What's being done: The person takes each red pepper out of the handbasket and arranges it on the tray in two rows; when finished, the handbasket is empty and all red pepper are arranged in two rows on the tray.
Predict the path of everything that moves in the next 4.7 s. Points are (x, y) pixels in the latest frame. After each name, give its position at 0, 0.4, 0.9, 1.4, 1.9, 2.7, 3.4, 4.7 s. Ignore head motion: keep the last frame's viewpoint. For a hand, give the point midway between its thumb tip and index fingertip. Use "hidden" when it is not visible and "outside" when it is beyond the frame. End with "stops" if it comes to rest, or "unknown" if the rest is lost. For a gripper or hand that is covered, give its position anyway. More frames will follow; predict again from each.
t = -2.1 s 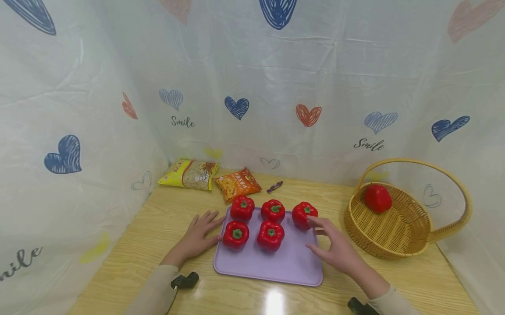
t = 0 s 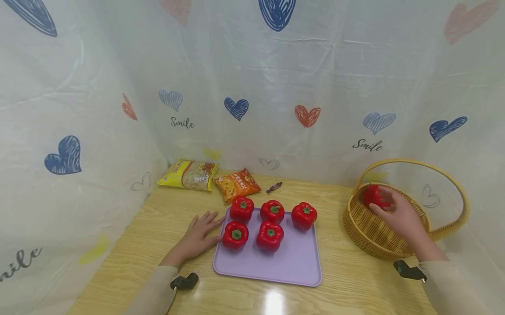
right hand: (374, 199) (379, 193) (384, 192) (379, 194) stops

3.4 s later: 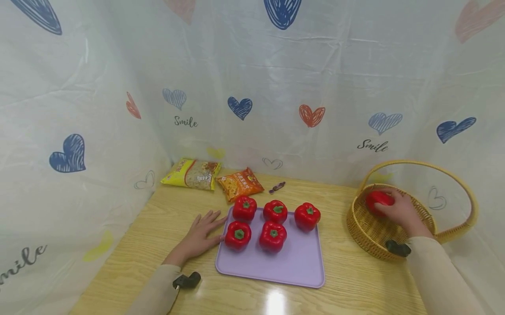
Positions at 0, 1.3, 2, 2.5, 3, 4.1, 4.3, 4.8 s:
red bell pepper: (380, 201) (381, 202) (383, 204) (387, 205) (386, 205) (388, 208) stops

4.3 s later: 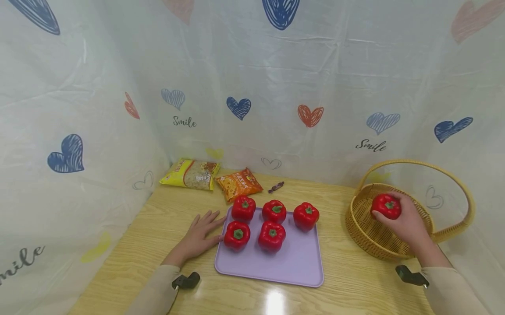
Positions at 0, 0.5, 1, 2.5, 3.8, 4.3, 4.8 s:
red bell pepper: (386, 207) (384, 210) (381, 212) (361, 219) (330, 235) (319, 241) (309, 243)
right hand: (382, 204) (379, 208) (377, 210) (357, 221) (327, 238) (316, 243) (307, 244)

